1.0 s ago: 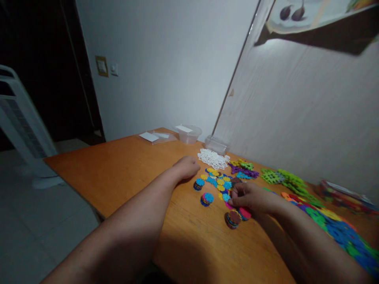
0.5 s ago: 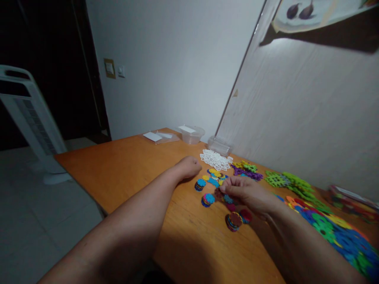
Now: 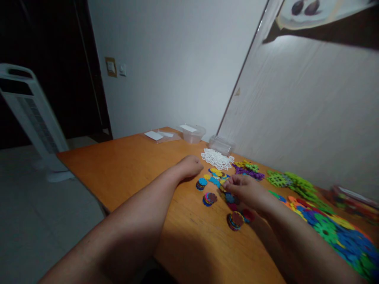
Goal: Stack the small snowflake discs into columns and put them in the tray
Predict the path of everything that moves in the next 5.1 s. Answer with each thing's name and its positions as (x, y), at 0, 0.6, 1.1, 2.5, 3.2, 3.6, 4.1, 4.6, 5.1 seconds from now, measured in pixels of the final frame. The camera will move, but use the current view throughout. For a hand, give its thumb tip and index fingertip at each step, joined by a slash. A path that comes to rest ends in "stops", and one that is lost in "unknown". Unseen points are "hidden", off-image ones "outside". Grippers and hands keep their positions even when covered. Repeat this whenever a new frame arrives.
light blue snowflake disc: (230, 197) (229, 195) (212, 196) (211, 195) (211, 195) hidden hidden hidden hidden
yellow snowflake disc: hidden hidden hidden (224, 196) (219, 189) (212, 194) stops
right hand: (223, 187)/(228, 192) (227, 196)/(236, 196) (216, 192)/(222, 196) (223, 202)/(231, 203) (222, 190)/(228, 194) (214, 196)/(223, 201) (212, 206)/(214, 193) (221, 192)/(224, 192) (231, 206)/(237, 206)

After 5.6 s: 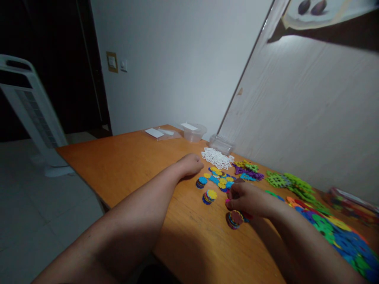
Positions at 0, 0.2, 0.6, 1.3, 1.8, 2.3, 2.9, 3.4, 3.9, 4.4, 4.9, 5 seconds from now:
pink snowflake disc: (228, 202) (228, 200) (231, 195) (243, 213) (236, 216) stops
brown snowflake disc: hidden hidden hidden hidden hidden (245, 186) (243, 184) (248, 186) (246, 211) stops
right hand: (229, 206)/(233, 204) (229, 205)/(231, 200) (230, 194)/(236, 194) (243, 208)/(249, 207) (254, 195)/(257, 196) (247, 190)/(247, 194) (247, 190)/(249, 196) (253, 186)/(257, 196) (252, 206)/(257, 212) (245, 197)/(246, 196) (251, 190)/(259, 200) (253, 198)/(258, 206)

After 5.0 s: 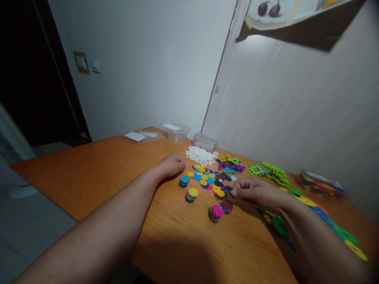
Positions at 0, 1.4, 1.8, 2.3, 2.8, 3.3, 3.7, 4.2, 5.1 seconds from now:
dark blue snowflake disc: (227, 189) (227, 189) (229, 190) (229, 193) (228, 191) (231, 201) (229, 203) stops
black snowflake disc: hidden (219, 182) (219, 182) (219, 182) (219, 182) (219, 182) (219, 182) (219, 182) (226, 195)
right hand: (231, 191)/(237, 198) (232, 197)/(236, 200) (230, 195)/(232, 192) (232, 196)/(236, 193) (228, 197)/(232, 194) (232, 195)/(238, 199) (230, 201)/(235, 201) (229, 190)/(232, 190) unknown

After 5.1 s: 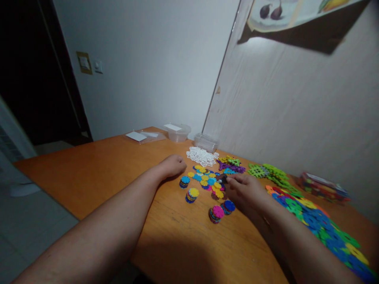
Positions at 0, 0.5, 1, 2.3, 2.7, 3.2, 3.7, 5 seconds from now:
black snowflake disc: (226, 195) (231, 204) (229, 205) hidden hidden hidden hidden hidden
yellow snowflake disc: (217, 185) (217, 185) (217, 186) (229, 203) (229, 203) (229, 203) (229, 203) hidden
white snowflake disc: (234, 179) (234, 179) (234, 179) (234, 179) (234, 182) (233, 184) (232, 187) (230, 203)

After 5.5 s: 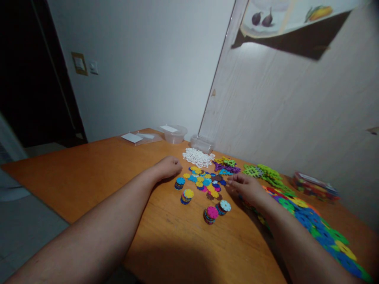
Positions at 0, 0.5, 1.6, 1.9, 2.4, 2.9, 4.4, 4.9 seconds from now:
brown snowflake disc: (219, 177) (220, 179) (225, 204) (226, 204) (224, 202) (224, 205) stops
right hand: (228, 182)/(228, 183) (221, 183)/(217, 177) (230, 202)/(231, 200) (228, 220)/(223, 205) (227, 204)/(226, 201) (232, 181)/(232, 183) (192, 173)/(197, 171) (194, 173)/(198, 172)

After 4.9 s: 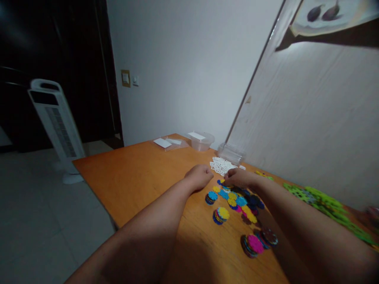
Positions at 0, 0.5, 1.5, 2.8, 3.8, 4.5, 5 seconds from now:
yellow snowflake disc: (223, 181) (211, 181) (209, 183) stops
right hand: (224, 185)/(228, 184) (214, 185)/(216, 182) (216, 183)/(218, 182) (215, 184)/(218, 184) (213, 184)/(214, 180) (221, 186)/(224, 184) (222, 185)/(223, 184)

